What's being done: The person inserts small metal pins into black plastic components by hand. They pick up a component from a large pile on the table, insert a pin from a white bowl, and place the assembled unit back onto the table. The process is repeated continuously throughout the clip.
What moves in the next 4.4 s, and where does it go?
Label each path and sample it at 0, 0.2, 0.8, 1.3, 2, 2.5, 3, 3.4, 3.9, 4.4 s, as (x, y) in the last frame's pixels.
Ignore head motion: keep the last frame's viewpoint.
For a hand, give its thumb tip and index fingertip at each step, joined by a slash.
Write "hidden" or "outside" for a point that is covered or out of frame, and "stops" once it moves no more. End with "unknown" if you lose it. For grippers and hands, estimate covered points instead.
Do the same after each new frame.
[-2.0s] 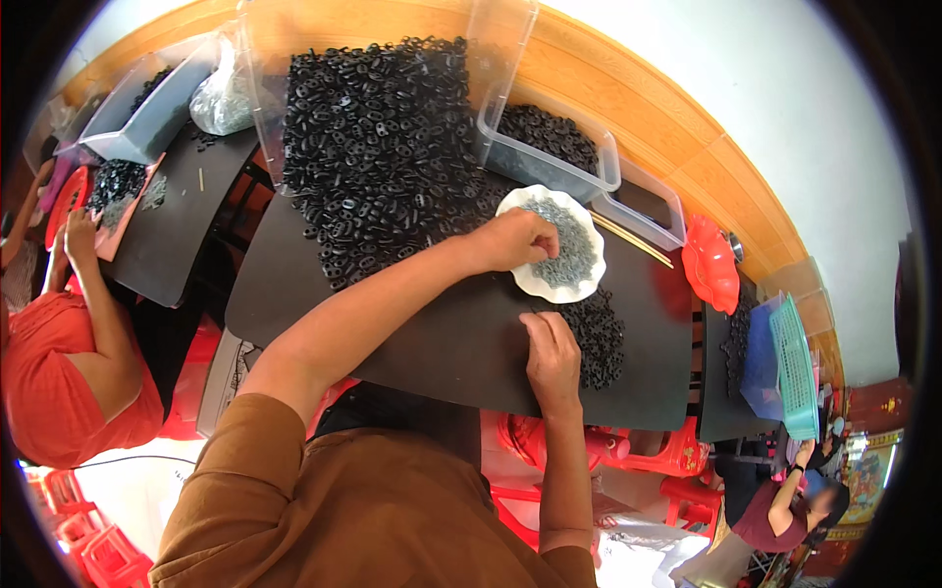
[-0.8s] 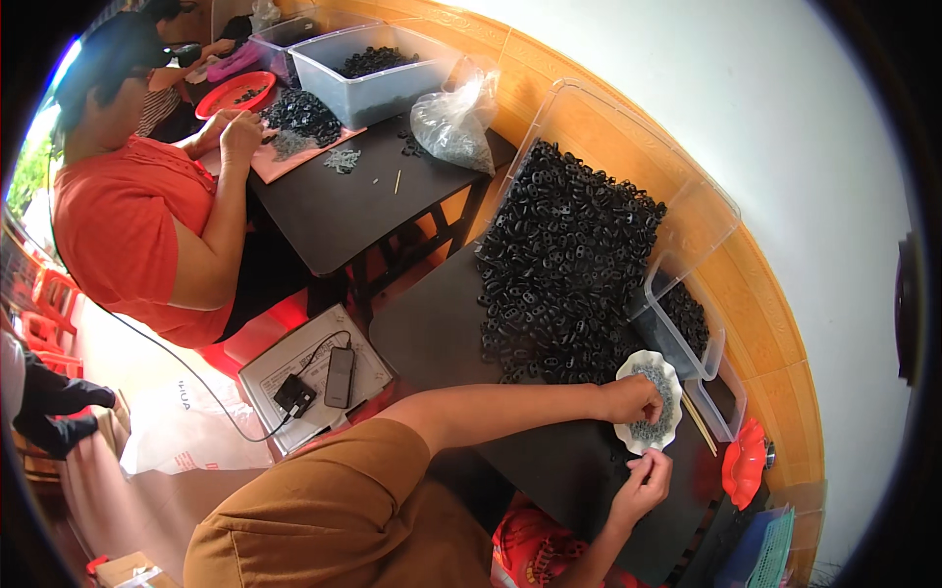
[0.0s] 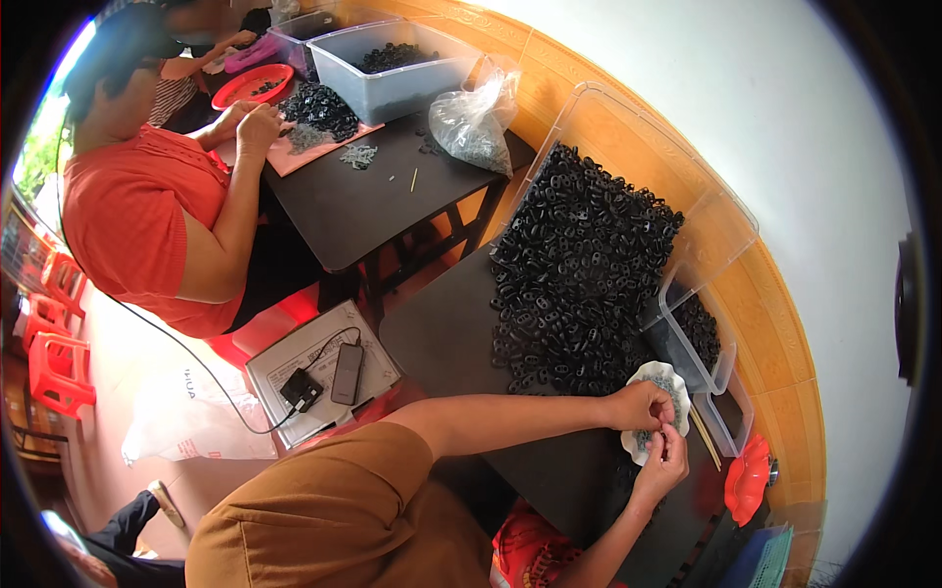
small black plastic ring insert: hidden hidden hidden hidden hidden hidden (612, 450) (600, 448) (596, 454) (584, 455)
small metal pin: hidden hidden hidden hidden hidden hidden (604, 445) (594, 445) (592, 451) (583, 452)
left hand: (656, 430)/(664, 422) (652, 433)/(663, 423) (646, 431)/(662, 425) (654, 431)/(666, 423) (646, 423)/(654, 421) (654, 430)/(659, 427) (592, 440)/(599, 439) (588, 445)/(593, 442) (587, 450)/(591, 449) (579, 450)/(587, 446)
right hand: (658, 434)/(664, 424) (654, 436)/(659, 428) (656, 434)/(658, 429) (662, 432)/(663, 430) (659, 431)/(660, 428) (657, 432)/(662, 430) (623, 453)/(624, 448) (602, 451)/(608, 448) (593, 456)/(602, 450) (581, 460)/(588, 456)

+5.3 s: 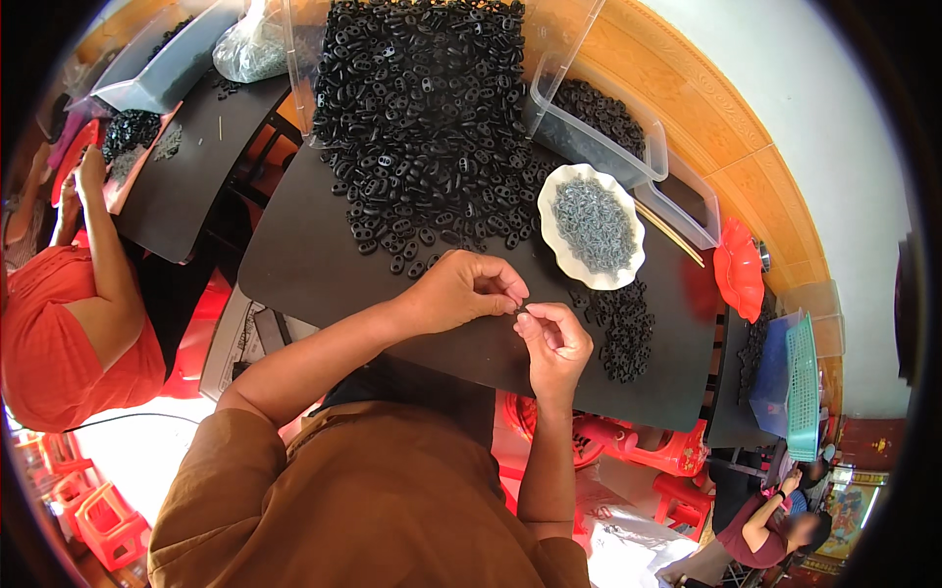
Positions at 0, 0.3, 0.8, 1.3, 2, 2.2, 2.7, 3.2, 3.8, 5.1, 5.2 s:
left hand: (512, 307)/(519, 298) (512, 307)/(519, 298) (513, 305)/(519, 300) (508, 309)/(518, 303) (514, 310)/(532, 301) (510, 308)/(531, 296) (509, 302)/(526, 277) (510, 300)/(526, 279) (509, 298)/(523, 283) stops

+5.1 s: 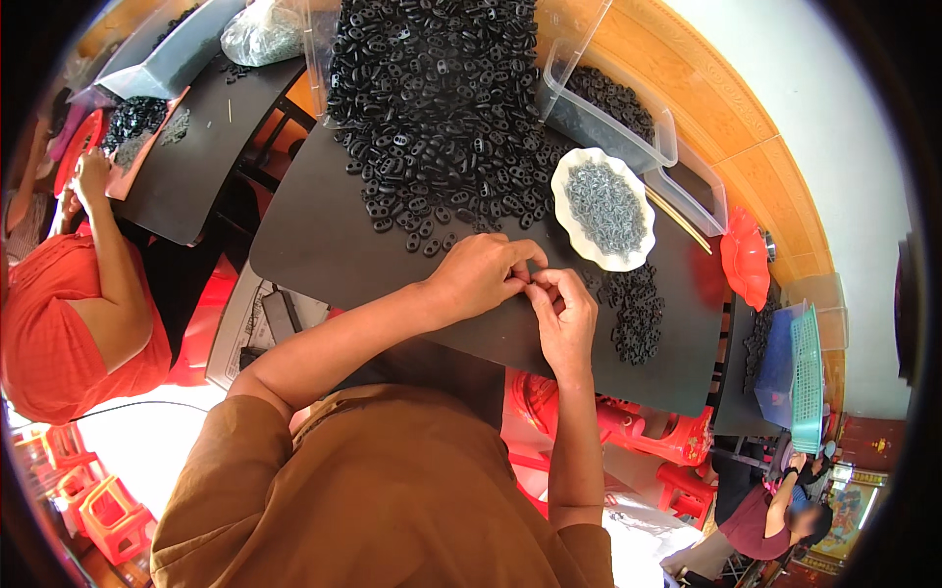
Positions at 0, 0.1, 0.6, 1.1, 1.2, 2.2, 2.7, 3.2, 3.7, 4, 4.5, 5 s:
small black plastic ring insert: (534, 284) (535, 285) (536, 286) (536, 289) (531, 291) (510, 288) (510, 288) (510, 288) hidden hidden hidden hidden
left hand: (519, 281)/(534, 265) (520, 280)/(533, 265) (460, 225)/(470, 215) (481, 265)/(489, 255) (471, 264)/(478, 257) (501, 280)/(510, 272) (501, 280)/(509, 271) (501, 280)/(508, 271) (505, 284)/(511, 276) (507, 293)/(518, 286) stops
right hand: (532, 288)/(538, 281) (530, 288)/(538, 279) (538, 289)/(540, 287) (538, 293)/(541, 282) (531, 296)/(535, 285) (510, 292)/(519, 289) (511, 292)/(526, 293) (512, 292)/(527, 295) (513, 292)/(529, 293) (515, 301)/(526, 292) stops

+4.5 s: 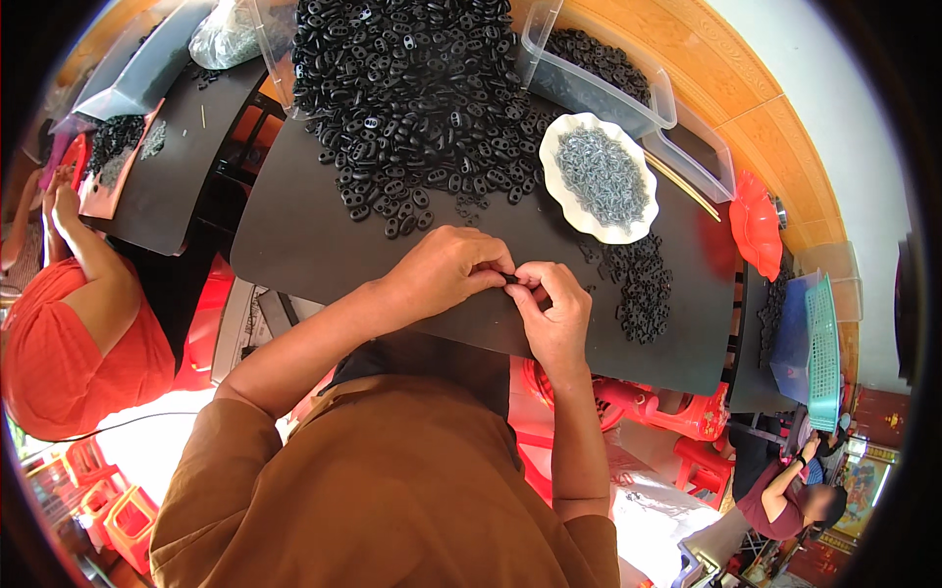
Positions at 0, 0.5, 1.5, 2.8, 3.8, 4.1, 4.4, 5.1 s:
left hand: (500, 280)/(508, 268) (497, 276)/(505, 267) (500, 272)/(507, 264) (495, 272)/(500, 267) (496, 280)/(503, 276) (496, 280)/(507, 278) (506, 266)/(512, 260) (504, 259)/(510, 259)

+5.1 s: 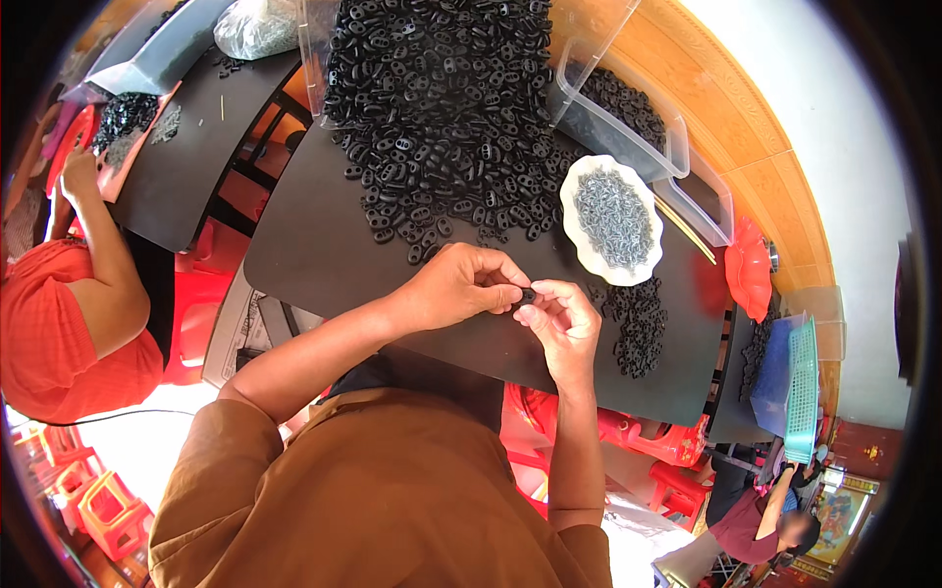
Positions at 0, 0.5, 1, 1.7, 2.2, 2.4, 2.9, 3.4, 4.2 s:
left hand: (519, 293)/(522, 292) (516, 299)/(515, 304) (513, 281)/(522, 275) (532, 271)/(536, 263) (591, 239)/(588, 237) (588, 240)/(587, 238) (591, 231)/(590, 229) (604, 223)/(603, 222) (571, 273)/(574, 265)
right hand: (522, 308)/(529, 290) (515, 311)/(524, 299) (571, 251)/(577, 238) (613, 307)/(619, 304) (599, 302)/(607, 302) (605, 303)/(611, 305) (617, 301)/(621, 293) (612, 301)/(617, 293) (596, 303)/(604, 295)

